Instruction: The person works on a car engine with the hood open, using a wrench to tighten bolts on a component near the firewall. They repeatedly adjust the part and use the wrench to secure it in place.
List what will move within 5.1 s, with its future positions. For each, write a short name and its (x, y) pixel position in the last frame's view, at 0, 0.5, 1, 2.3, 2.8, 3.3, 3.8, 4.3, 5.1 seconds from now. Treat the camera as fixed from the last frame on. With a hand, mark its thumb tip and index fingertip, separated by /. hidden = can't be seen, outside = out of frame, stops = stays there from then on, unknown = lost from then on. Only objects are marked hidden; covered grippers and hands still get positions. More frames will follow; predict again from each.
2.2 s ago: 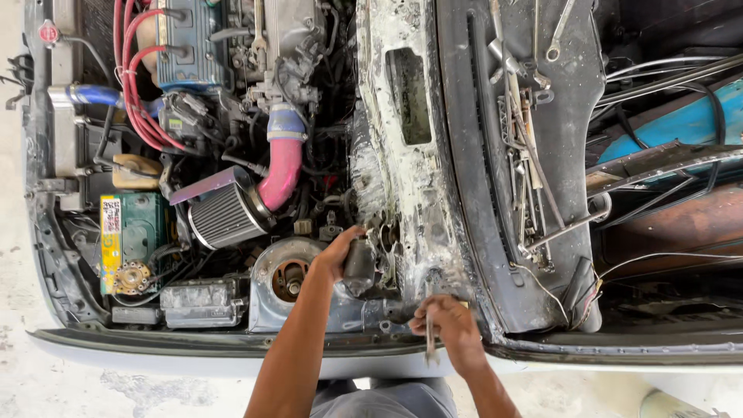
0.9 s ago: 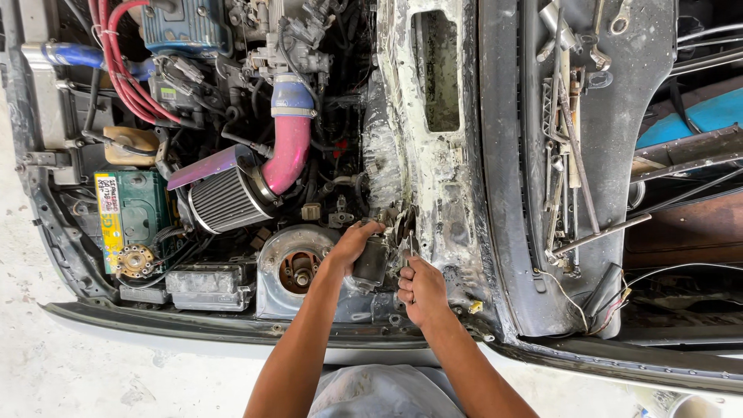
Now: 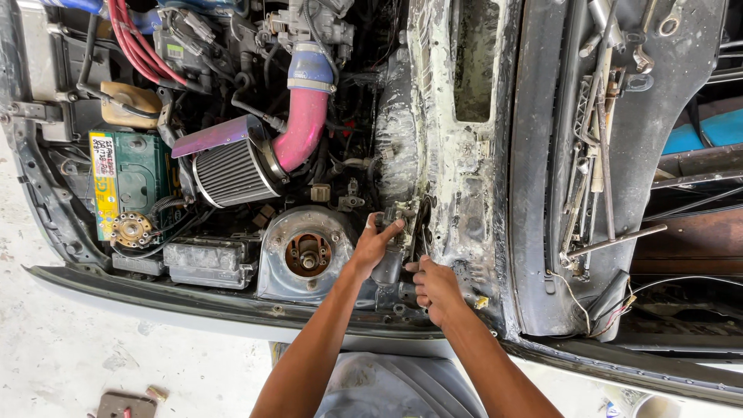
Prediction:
silver combination wrench: (424, 247) (424, 251) (424, 253) (418, 250) (418, 248) (496, 214) (591, 173) (585, 156) (592, 169)
left hand: (406, 223)/(390, 216) (413, 214)/(384, 216) (414, 209)/(389, 216) (420, 214)/(386, 216) (419, 215)/(384, 214) (415, 213)/(380, 220) (417, 220)/(383, 216) (372, 219)/(391, 219) (373, 220)/(390, 250)
right hand: (429, 259)/(407, 267) (408, 259)/(410, 277) (415, 275)/(414, 272) (419, 263)/(414, 264) (414, 267)/(419, 265) (453, 282)/(440, 288) (583, 186)/(595, 172) (579, 188)/(588, 175) (583, 192)/(597, 187)

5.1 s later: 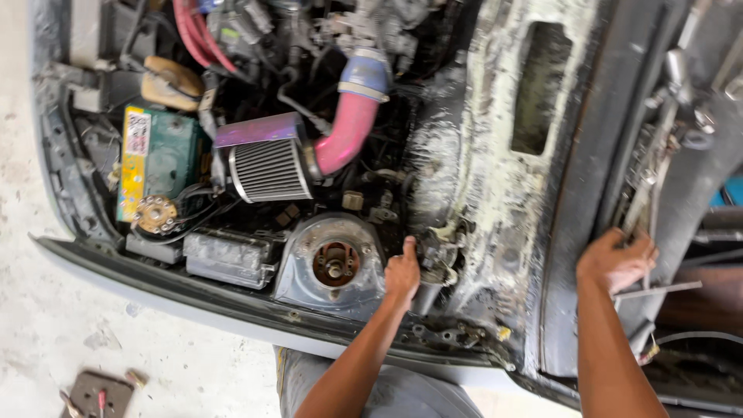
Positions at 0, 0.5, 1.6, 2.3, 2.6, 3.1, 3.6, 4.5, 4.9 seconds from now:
black cylindrical wiper motor: (432, 269) (430, 269) (426, 270) (427, 257) (429, 270) (424, 271) (431, 272) (428, 283) (427, 286)
silver combination wrench: (636, 211) (634, 203) (642, 202) (633, 210) (635, 208) (630, 204) (635, 208) (623, 202) (623, 201)
left hand: (408, 236)/(418, 268) (422, 233)/(414, 258) (447, 286)/(401, 245) (447, 261)/(407, 230) (446, 275)/(405, 248) (439, 278)/(407, 252) (447, 278)/(416, 262) (445, 291)/(409, 277) (444, 297)/(407, 282)
right hand: (625, 233)/(639, 229) (614, 227)/(633, 223) (623, 229)/(647, 227) (621, 228)/(639, 230) (622, 233)/(639, 230) (620, 233)/(634, 230) (625, 233)/(635, 230) (614, 226)/(624, 223) (613, 226)/(625, 224)

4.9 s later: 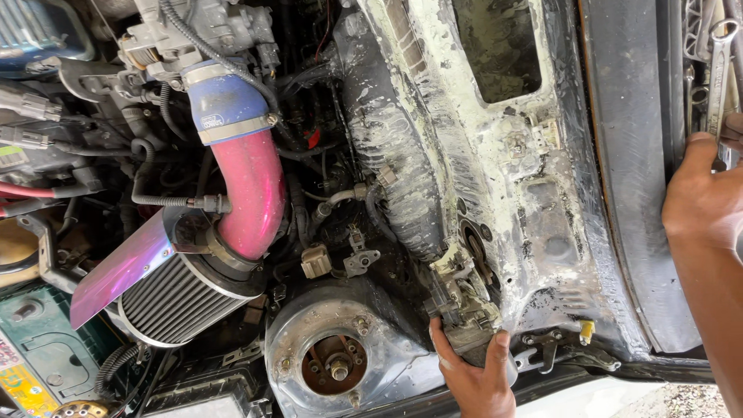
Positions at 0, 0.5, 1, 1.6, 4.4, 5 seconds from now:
black cylindrical wiper motor: (469, 319) (470, 314) (454, 312) (466, 308) (423, 272) (400, 263)
left hand: (501, 335)/(440, 318) (498, 327)/(444, 300) (468, 313)/(425, 287) (454, 292)/(431, 293) (427, 216)/(448, 203) (414, 219)/(414, 234)
right hand: (710, 132)/(727, 118) (714, 134)/(738, 124) (512, 336)/(523, 309) (464, 354)/(490, 299) (392, 312)/(454, 247) (378, 303)/(438, 242)

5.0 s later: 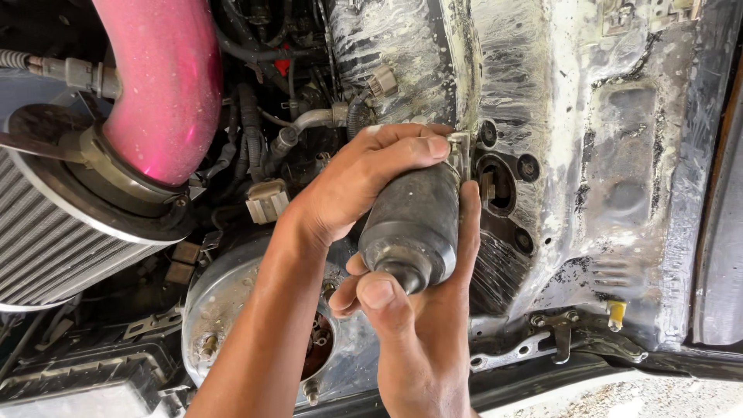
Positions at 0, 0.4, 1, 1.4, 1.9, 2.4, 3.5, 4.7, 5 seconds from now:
black cylindrical wiper motor: (414, 215) (423, 207) (423, 173) (431, 149) (421, 175) (399, 155) (408, 167) (425, 203) (459, 161)
silver combination wrench: outside outside outside outside outside outside (548, 235) (526, 235) (522, 219)
left hand: (444, 144)/(437, 172) (442, 132)/(436, 160) (367, 213)/(376, 130) (300, 210)/(331, 157) (319, 141)/(422, 137) (435, 193)/(402, 190) (454, 181)/(429, 152) (497, 176)/(385, 129) (511, 120)/(471, 86)
right hand: (385, 282)/(472, 189) (389, 277)/(482, 191) (459, 227)/(506, 140) (459, 213)/(523, 130) outside outside (574, 297)/(554, 237) (534, 298)/(539, 253) (522, 256)/(516, 276)

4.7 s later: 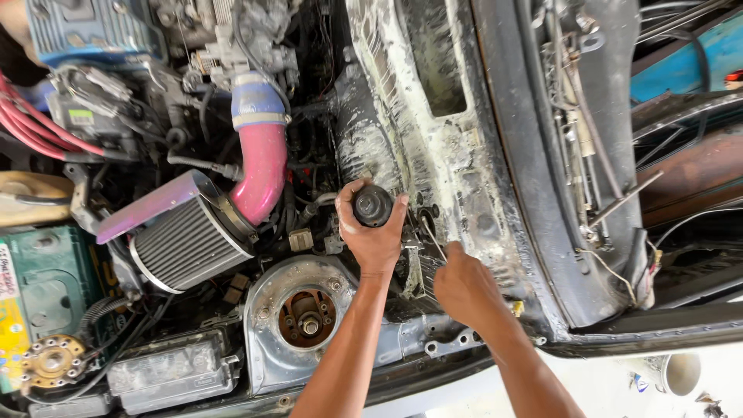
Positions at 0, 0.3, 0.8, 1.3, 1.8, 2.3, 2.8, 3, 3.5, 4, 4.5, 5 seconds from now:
black cylindrical wiper motor: (375, 209) (389, 194) (410, 149) (409, 147) (398, 158) (412, 160) (387, 179) (392, 176) (392, 172) stops
silver combination wrench: (435, 240) (436, 237) (436, 222) (449, 216) (453, 230) (458, 245) stops
long L-shaped lug wrench: hidden hidden hidden outside outside outside outside outside (529, 233) (660, 156) (504, 250) (495, 231)
left hand: (400, 197)/(359, 181) (407, 179)/(388, 167) (429, 143)/(413, 129) (432, 136)/(419, 131) (431, 150)/(389, 134) (464, 208)/(430, 162) (416, 239)/(442, 210) (432, 233)/(438, 219) (432, 227)/(427, 219) (432, 223)/(426, 219) (436, 225)/(432, 221) (434, 217)/(429, 216)
right hand: (441, 271)/(448, 255) (437, 254)/(442, 274) (446, 248)/(450, 261) (457, 225)/(465, 246) outside unknown

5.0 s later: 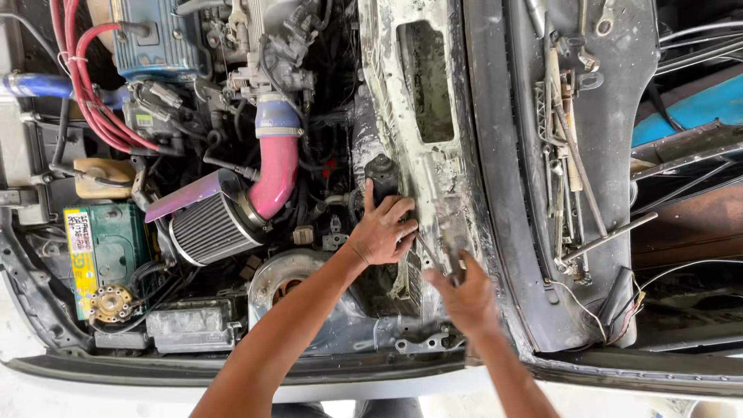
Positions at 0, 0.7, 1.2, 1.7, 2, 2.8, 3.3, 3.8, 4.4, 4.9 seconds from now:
black cylindrical wiper motor: (384, 181) (387, 175) (383, 184) (387, 173) (385, 175) (378, 181) (364, 219) (365, 220) (369, 221) (366, 227)
silver combination wrench: (426, 251) (426, 251) (426, 251) (426, 251) (426, 251) (416, 261) (415, 267) (413, 259) (412, 255) (418, 257)
long L-shaped lug wrench: (453, 250) (482, 269) (516, 247) (460, 299) (600, 143) (592, 109) stops
left hand: (414, 228)/(409, 226) (414, 237)/(414, 226) (417, 235)/(414, 227) (417, 229)/(415, 226) (413, 223)/(413, 224) (404, 179)/(359, 154) (382, 221)/(363, 196) (381, 232)/(364, 200) stops
right hand: (423, 268)/(441, 259) (492, 292)/(494, 294) (568, 291)/(557, 289) (493, 325)/(496, 335) (582, 191)/(589, 204) (409, 287)/(422, 288) (425, 292)/(422, 303) (424, 283)/(420, 290) (421, 280)/(420, 290) (423, 276)/(424, 276)

